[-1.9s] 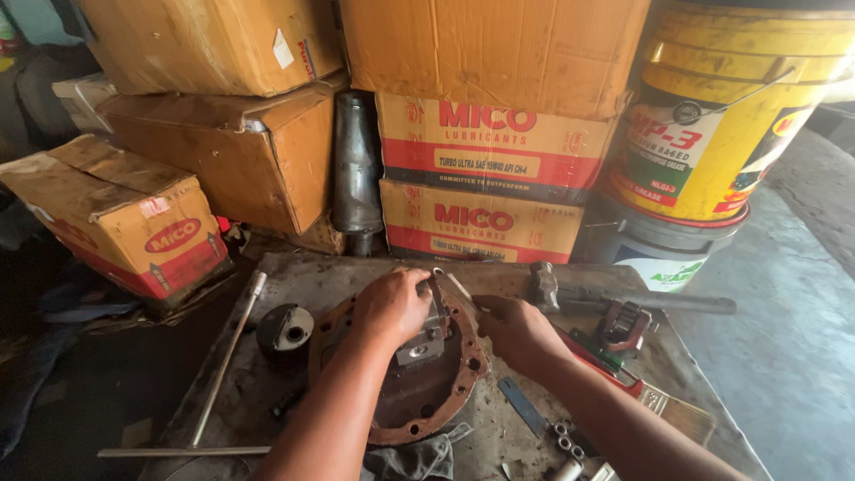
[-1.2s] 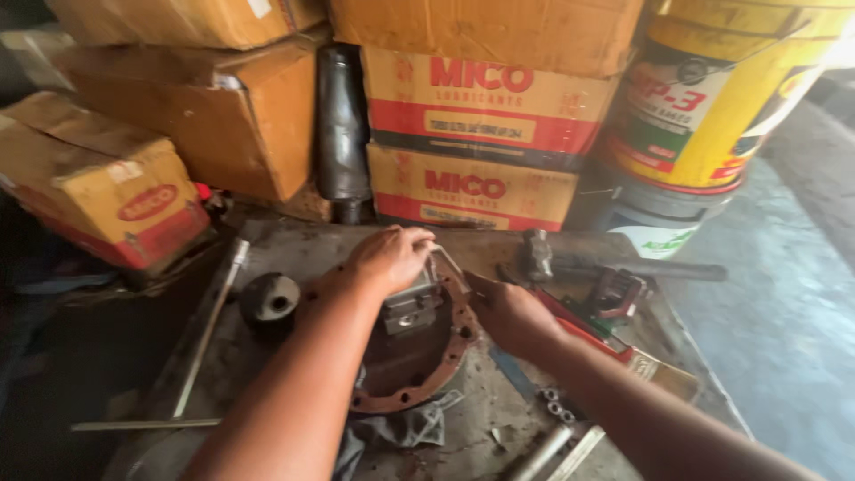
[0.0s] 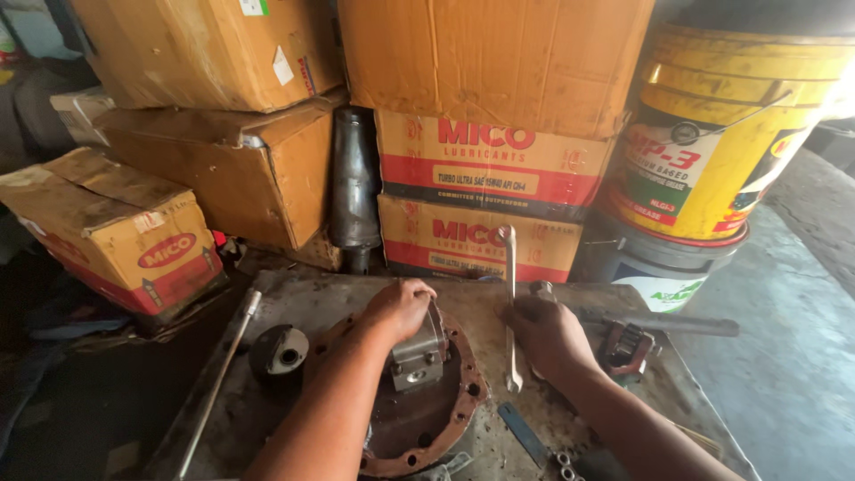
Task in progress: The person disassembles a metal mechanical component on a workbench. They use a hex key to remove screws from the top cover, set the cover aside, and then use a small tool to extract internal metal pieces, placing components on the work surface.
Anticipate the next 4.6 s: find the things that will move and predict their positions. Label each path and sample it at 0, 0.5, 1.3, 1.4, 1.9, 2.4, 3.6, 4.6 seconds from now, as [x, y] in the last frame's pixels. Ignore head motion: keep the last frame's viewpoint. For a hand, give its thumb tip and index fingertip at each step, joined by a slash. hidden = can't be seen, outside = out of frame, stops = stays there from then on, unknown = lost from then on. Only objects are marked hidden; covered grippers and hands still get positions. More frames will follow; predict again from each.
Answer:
silver ring spanner: [512, 307] [489, 308] [469, 355] [471, 349] [475, 298] [473, 320] [476, 324] [472, 335]
left hand: [427, 294]/[432, 297] [424, 290]/[430, 291] [428, 294]/[437, 297] [426, 294]/[437, 296] [421, 292]/[428, 298] [423, 294]/[432, 292] [425, 291]/[434, 296] [447, 279]/[435, 283]
right hand: [506, 312]/[512, 326] [466, 307]/[461, 292] [451, 363]/[443, 330] [459, 354]/[447, 333] [486, 315]/[481, 310] [489, 333]/[476, 325] [482, 338]/[466, 323] [472, 342]/[472, 339]

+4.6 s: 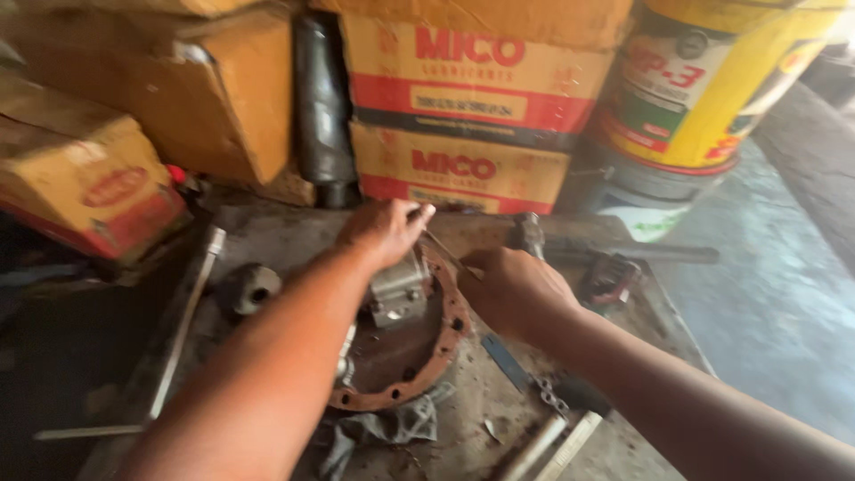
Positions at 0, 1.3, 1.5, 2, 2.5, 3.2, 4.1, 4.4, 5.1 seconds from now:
silver ring spanner: [461, 267] [467, 283] [460, 267] [462, 277] [457, 288] [464, 282] [456, 272] [455, 269] [454, 280]
left hand: [432, 209]/[419, 214] [421, 217]/[410, 217] [429, 214]/[418, 215] [431, 217]/[422, 218] [438, 225]/[424, 221] [429, 229]/[418, 224] stops
right hand: [461, 274]/[460, 271] [449, 219]/[483, 138] [428, 305]/[484, 228] [482, 275]/[507, 188] [428, 312]/[460, 263] [463, 300]/[465, 283] [462, 274]/[436, 257] [458, 284]/[436, 279] [461, 311]/[458, 283]

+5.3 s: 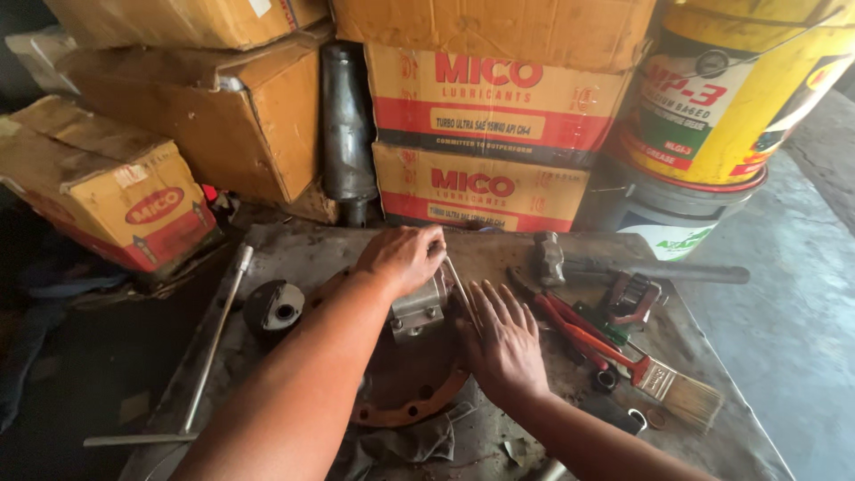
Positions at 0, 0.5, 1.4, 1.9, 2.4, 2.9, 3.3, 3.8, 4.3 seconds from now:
silver ring spanner: [469, 307] [467, 294] [467, 295] [463, 294] [473, 303] [473, 286] [472, 294] [473, 291] [470, 300]
right hand: [462, 326]/[467, 289] [462, 308]/[464, 280] [466, 310]/[456, 277] [466, 316]/[466, 278] [471, 313]/[450, 279] [471, 318]/[462, 291] [478, 314]/[472, 275] [462, 293]/[442, 278] [470, 312]/[447, 284]

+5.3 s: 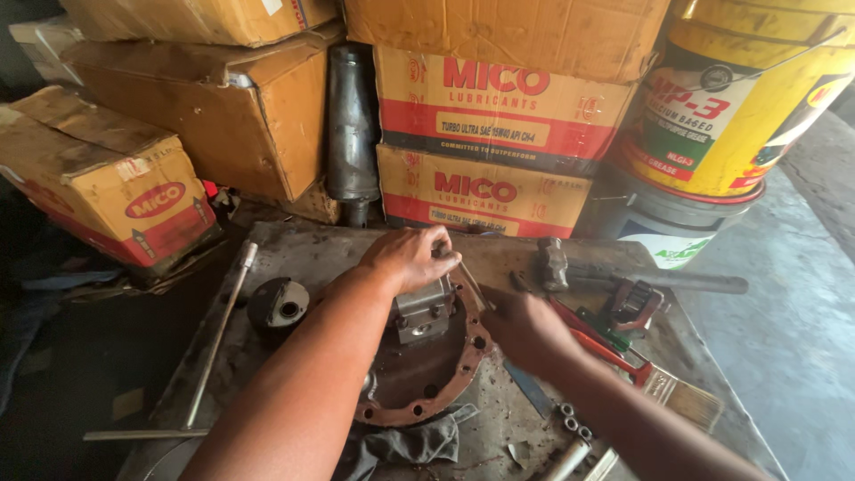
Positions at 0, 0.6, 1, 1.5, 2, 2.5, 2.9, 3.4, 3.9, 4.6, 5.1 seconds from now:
silver ring spanner: [486, 305] [480, 308] [470, 307] [482, 303] [478, 297] [467, 303] [481, 297] [476, 297] [471, 297] [465, 292] [464, 286]
left hand: [460, 260]/[441, 252] [454, 248]/[441, 248] [457, 251]/[443, 247] [453, 261]/[442, 249] [447, 240]/[441, 234] [451, 247]/[443, 240] [448, 250]/[441, 248] [446, 250]/[441, 245] [450, 252]/[443, 245] [450, 245]/[444, 238] [452, 244]/[446, 239]
right hand: [484, 310]/[472, 282] [475, 316]/[460, 294] [473, 329]/[474, 295] [478, 310]/[475, 272] [478, 321]/[460, 299] [466, 330]/[465, 289] [484, 308]/[474, 272] [466, 296]/[455, 297] [457, 296]/[450, 274] [457, 302]/[453, 261] [463, 307]/[463, 266]

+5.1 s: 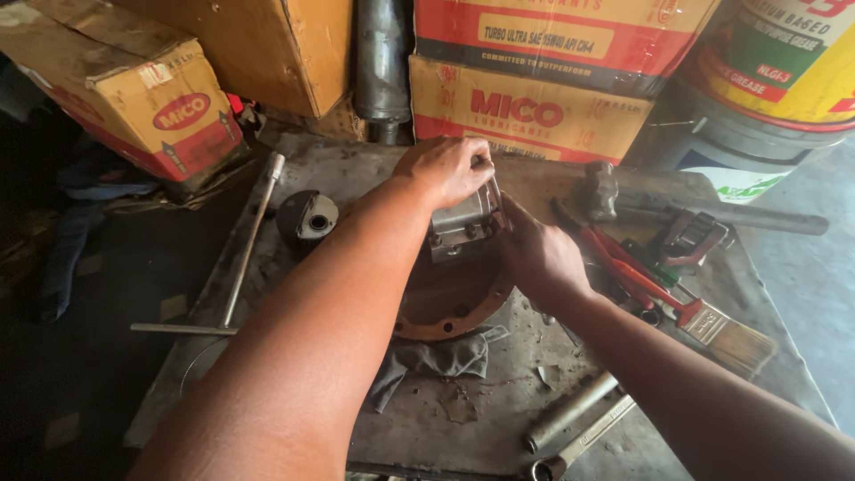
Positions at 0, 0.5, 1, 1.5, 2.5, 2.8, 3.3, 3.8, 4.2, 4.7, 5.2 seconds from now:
right hand: [502, 236]/[505, 192] [509, 235]/[511, 196] [507, 217]/[494, 208] [499, 214]/[481, 211] [505, 234]/[504, 197] [505, 214]/[495, 198] [510, 235]/[498, 212] [499, 245]/[503, 200] [512, 235]/[512, 198] [506, 207]/[500, 188] [506, 247]/[505, 204]

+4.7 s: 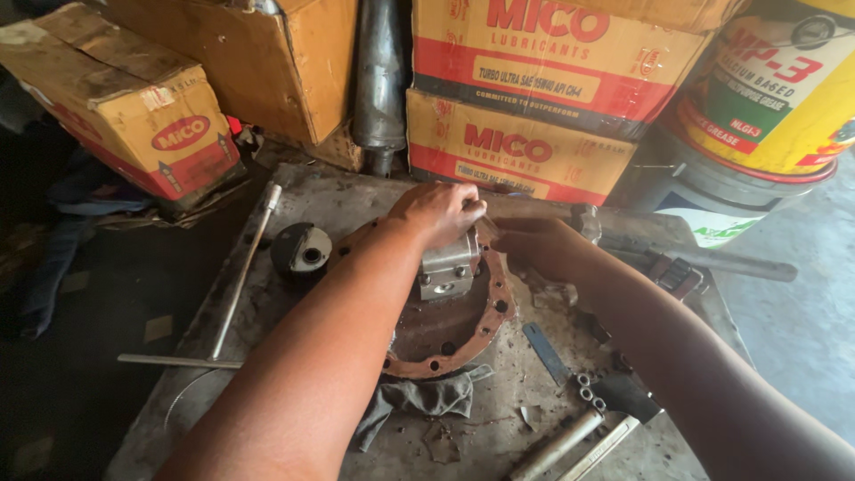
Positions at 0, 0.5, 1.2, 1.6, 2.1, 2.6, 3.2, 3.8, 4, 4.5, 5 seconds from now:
silver ring spanner: [504, 249] [497, 260] [505, 263] [545, 266] [533, 300] [534, 302] [523, 296] [528, 319] [528, 317] [528, 321] [517, 322]
round rusty flanged pump housing: [427, 298] [427, 298] [427, 298] [427, 298] [441, 312] [440, 309] [428, 296] [426, 302] [427, 301] [425, 297] [413, 303]
left hand: [483, 206]/[470, 210] [486, 210]/[475, 204] [484, 215]/[474, 205] [480, 220]/[473, 219] [477, 263]/[483, 230] [481, 260]/[487, 228] [500, 231]/[468, 184] [497, 241]/[471, 206] [502, 239]/[472, 197] [504, 235]/[471, 182] [493, 239]/[456, 175]
right hand: [499, 244]/[494, 223] [498, 283]/[498, 240] [499, 275]/[497, 231] [542, 281]/[524, 255] [522, 306]/[500, 271] [529, 311]/[509, 278] [519, 309]/[516, 276] [503, 337]/[545, 289] [501, 336]/[544, 290] [489, 335]/[546, 282] [482, 337]/[544, 279]

